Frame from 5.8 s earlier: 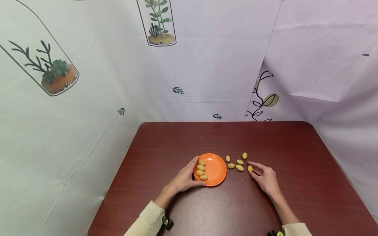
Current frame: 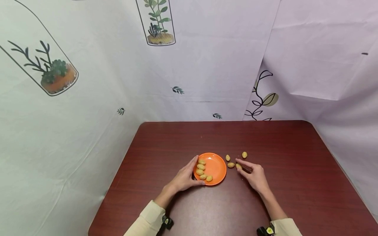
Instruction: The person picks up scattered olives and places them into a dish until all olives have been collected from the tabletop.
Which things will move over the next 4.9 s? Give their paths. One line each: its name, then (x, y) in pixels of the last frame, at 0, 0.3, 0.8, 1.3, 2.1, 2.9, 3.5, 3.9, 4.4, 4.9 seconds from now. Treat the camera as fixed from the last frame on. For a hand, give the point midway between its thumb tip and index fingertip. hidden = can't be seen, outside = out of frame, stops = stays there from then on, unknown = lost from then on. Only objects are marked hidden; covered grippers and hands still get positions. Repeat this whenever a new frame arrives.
yellow-green olive: (239, 167) (239, 168) (238, 168) (239, 166) (230, 163) (216, 165) (209, 169) (207, 170) stops
right hand: (236, 166) (236, 168) (236, 169) (237, 168) (228, 165) (213, 167) (206, 170) stops

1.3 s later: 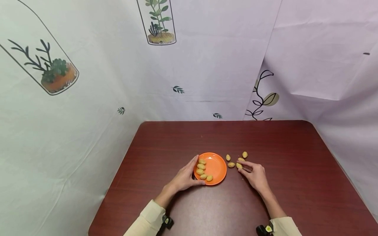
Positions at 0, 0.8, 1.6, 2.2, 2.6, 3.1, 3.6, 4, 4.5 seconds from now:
yellow-green olive: (239, 166) (230, 163) (216, 165) (209, 168) (208, 170) (207, 172) (207, 172) stops
right hand: (237, 167) (228, 165) (213, 167) (206, 170) (206, 171) (205, 172) (206, 171) (213, 161) (230, 151)

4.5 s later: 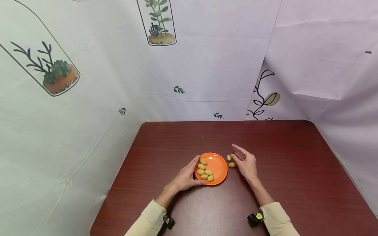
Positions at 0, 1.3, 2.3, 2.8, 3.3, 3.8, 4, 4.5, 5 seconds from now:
yellow-green olive: hidden (245, 154) (245, 153) (245, 153) (246, 153) (246, 151) (245, 151) (226, 152) (217, 157)
left hand: (201, 171) (201, 170) (202, 169) (204, 165) stops
right hand: (231, 151) (244, 153) (244, 153) (244, 152) (245, 153) (245, 151) (243, 151) (224, 153) (214, 158)

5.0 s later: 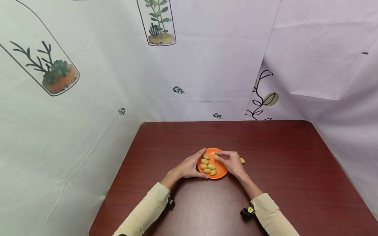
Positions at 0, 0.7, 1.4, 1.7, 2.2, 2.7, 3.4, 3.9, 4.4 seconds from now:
right hand: (213, 158) (210, 162) (211, 161) (212, 158) (225, 149) (238, 150) (238, 160) stops

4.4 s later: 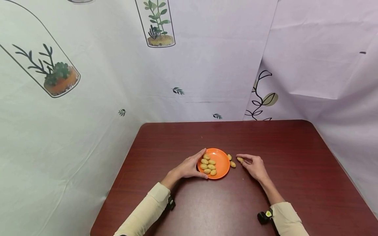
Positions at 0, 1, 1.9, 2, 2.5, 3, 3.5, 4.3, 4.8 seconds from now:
yellow-green olive: (240, 159) (234, 154) (216, 157) (215, 157) stops
right hand: (238, 160) (232, 154) (213, 157) (212, 158) (212, 158) (214, 155) (230, 151) (232, 165) (231, 166)

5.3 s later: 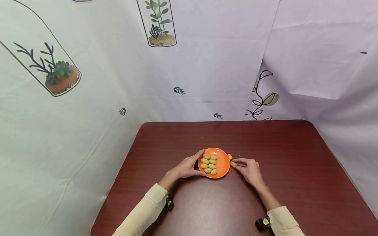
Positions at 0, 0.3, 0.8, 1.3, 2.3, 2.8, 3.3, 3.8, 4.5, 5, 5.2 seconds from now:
yellow-green olive: (233, 164) (233, 164) (234, 163) (232, 156) (213, 153) stops
right hand: (232, 165) (233, 165) (234, 164) (232, 156) (210, 153) (210, 153) (213, 151) (221, 149) (227, 154) stops

